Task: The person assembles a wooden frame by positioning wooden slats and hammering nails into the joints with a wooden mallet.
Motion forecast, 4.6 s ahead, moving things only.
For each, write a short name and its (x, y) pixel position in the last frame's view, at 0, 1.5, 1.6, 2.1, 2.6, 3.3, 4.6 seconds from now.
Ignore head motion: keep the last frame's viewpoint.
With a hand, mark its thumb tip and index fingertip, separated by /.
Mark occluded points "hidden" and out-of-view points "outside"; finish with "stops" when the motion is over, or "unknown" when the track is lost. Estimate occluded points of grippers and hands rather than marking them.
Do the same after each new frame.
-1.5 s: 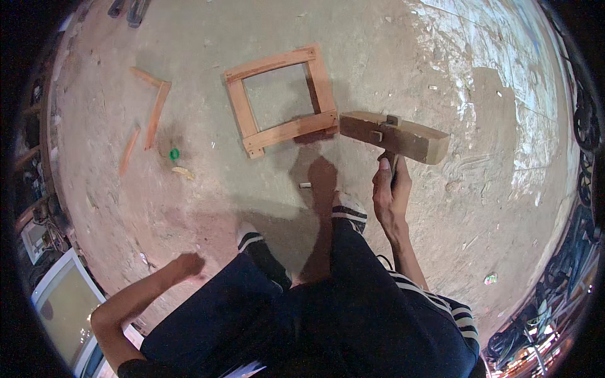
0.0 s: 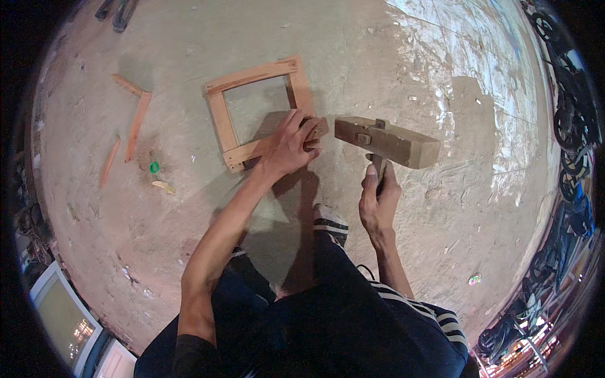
wooden mallet: (385, 145) (388, 148) (382, 153) (367, 142) (358, 143) (364, 155) (389, 156)
left hand: (320, 149)/(319, 119) (296, 121)/(293, 113) (294, 118)/(291, 111) (295, 116)/(288, 91) (295, 115)/(288, 90) (291, 115)/(287, 91) (297, 122)/(294, 120)
right hand: (372, 167)/(370, 158) (364, 174)/(364, 165) (352, 175)/(354, 169) (348, 166)/(350, 161) (340, 175)/(339, 169) (342, 174)/(344, 174) (375, 175)/(368, 176)

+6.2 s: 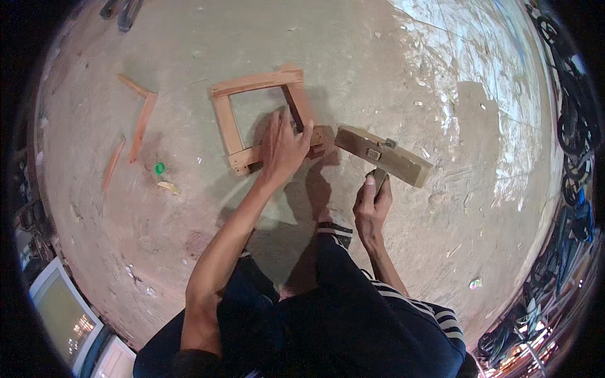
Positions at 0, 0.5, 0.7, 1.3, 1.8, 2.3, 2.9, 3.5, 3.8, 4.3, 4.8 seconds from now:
left hand: (308, 135)/(286, 110) (278, 81)/(283, 62) (272, 68)/(278, 51) (301, 85)/(307, 79) (293, 84)/(291, 85) (304, 120)/(307, 118) (308, 120)/(307, 117) (289, 98)/(300, 93) (284, 85)/(290, 82) (286, 75)/(290, 74) (284, 75)/(289, 73)

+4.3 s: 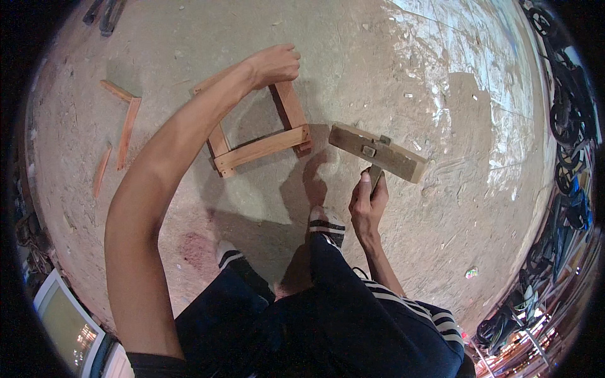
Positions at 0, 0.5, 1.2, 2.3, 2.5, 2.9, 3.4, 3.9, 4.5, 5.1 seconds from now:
wooden mallet: (376, 154) (378, 154) (378, 154) (376, 157) (374, 156) (369, 156) (361, 148) (353, 140) (374, 146) (353, 148)
left hand: (272, 74)/(277, 73) (270, 74)/(275, 72) (249, 77)/(252, 48) (285, 129)/(293, 103) (309, 146)/(305, 125) stops
right hand: (365, 173)/(361, 176) (366, 173)/(362, 177) (366, 172)/(362, 176) (364, 175)/(361, 179) (361, 175)/(358, 177) (358, 176)/(354, 177) (349, 174)/(353, 167) (341, 165)/(345, 162) (352, 173)/(353, 166) (339, 177)/(341, 176)

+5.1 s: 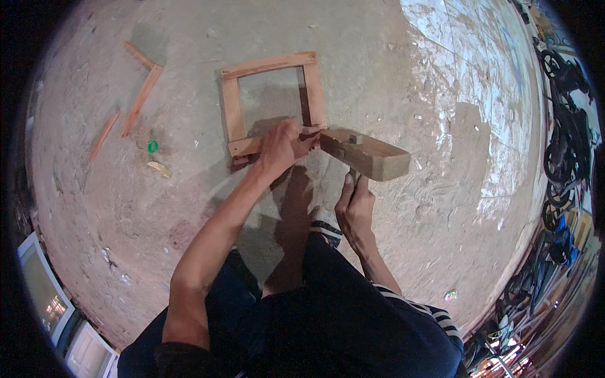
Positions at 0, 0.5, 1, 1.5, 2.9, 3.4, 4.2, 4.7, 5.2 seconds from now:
wooden mallet: (364, 156) (396, 171) (357, 158) (372, 158) (362, 151) (385, 163) (390, 156) (382, 147) (402, 162)
left hand: (321, 143)/(317, 129) (320, 144)/(317, 127) (315, 141)/(315, 125) (315, 141)/(315, 126) (315, 144)/(317, 129) (314, 144)/(315, 127) (311, 145)/(314, 129) (308, 142)/(301, 102) (305, 158)/(307, 104)
right hand: (347, 182)/(348, 181) (361, 184)/(361, 180) (347, 180)/(348, 180) (350, 183)/(348, 178) (345, 181)/(345, 178) (351, 182)/(353, 174) (371, 175)/(371, 169) (386, 165)/(372, 169) (401, 178)/(389, 181)

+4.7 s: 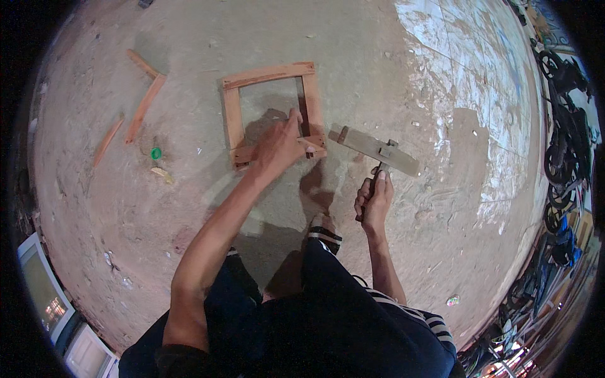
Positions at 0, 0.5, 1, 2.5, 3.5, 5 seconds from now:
wooden mallet: (380, 154) (400, 168) (390, 165) (383, 172) (368, 114) (387, 145)
square wooden slat frame: (274, 113) (268, 112) (244, 67) (277, 118) (277, 114) (272, 120)
left hand: (307, 149)/(301, 111) (304, 166)/(306, 112) (245, 113)/(236, 62) (313, 163)/(321, 143) (287, 87)/(289, 63) (313, 153)/(319, 133)
right hand: (384, 171)/(371, 175) (399, 183)/(387, 187) (390, 180)/(378, 183) (381, 185)/(372, 189) (353, 127)/(356, 124) (375, 159)/(373, 163)

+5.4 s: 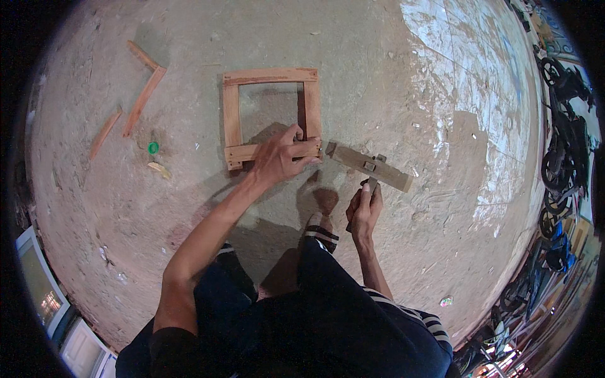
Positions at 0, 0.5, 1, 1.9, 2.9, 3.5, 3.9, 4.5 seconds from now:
wooden mallet: (371, 169) (368, 164) (369, 159) (364, 166) (381, 170) (371, 169) (381, 160) (361, 120)
left hand: (313, 163)/(318, 140) (310, 152)/(311, 141) (309, 152)/(294, 143) (309, 154)/(294, 148) (307, 150)/(291, 146) (306, 150)/(290, 147) (306, 149)/(292, 144) (305, 145)/(286, 136)
right hand: (366, 183)/(361, 187) (365, 179)/(359, 185) (368, 175)/(360, 182) (366, 179)/(360, 187) (367, 184)/(359, 191) (364, 185)/(356, 188) (370, 179)/(366, 176) (376, 150)/(374, 135)

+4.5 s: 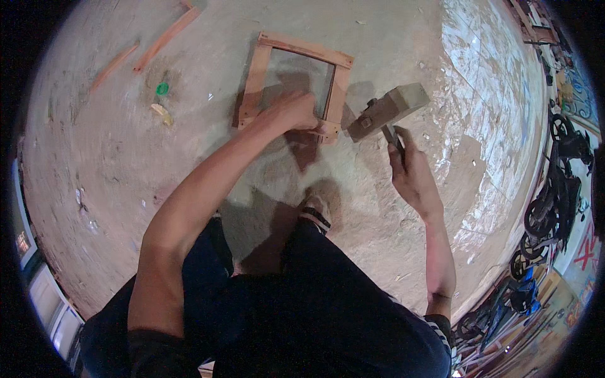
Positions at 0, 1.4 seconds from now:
wooden mallet: (388, 114) (394, 140)
left hand: (320, 126)/(302, 112) (333, 132)/(329, 102)
right hand: (395, 147)/(395, 133) (386, 168)/(389, 158)

